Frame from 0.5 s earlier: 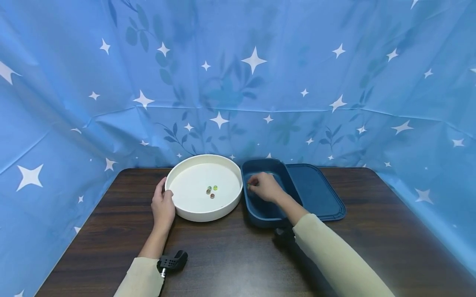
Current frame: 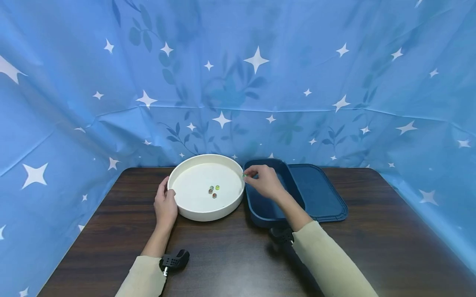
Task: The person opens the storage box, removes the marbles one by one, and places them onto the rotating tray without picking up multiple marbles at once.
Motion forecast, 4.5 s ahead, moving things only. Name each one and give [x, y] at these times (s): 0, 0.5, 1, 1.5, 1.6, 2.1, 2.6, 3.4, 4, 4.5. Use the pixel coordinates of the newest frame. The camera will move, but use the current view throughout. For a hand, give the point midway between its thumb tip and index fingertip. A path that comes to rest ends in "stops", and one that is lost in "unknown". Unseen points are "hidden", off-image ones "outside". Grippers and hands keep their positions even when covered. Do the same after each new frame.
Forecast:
green glass marble: [245, 176] [226, 175] [218, 186] [216, 191] stops
right hand: [247, 178] [230, 177] [222, 187] [220, 191] [220, 191] [221, 187] [264, 202] [260, 215] [256, 210] [263, 206]

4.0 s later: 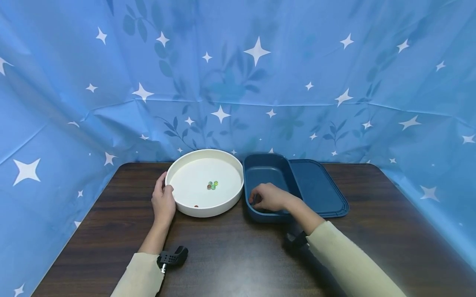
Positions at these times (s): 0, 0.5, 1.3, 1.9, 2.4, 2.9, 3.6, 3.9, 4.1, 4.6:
yellow-green glass marble: hidden hidden [254, 185] [231, 176] [218, 175] [214, 179] stops
right hand: [256, 207] [263, 203] [256, 187] [233, 178] [221, 177] [218, 176] [217, 178] [218, 172] [227, 170] [277, 187]

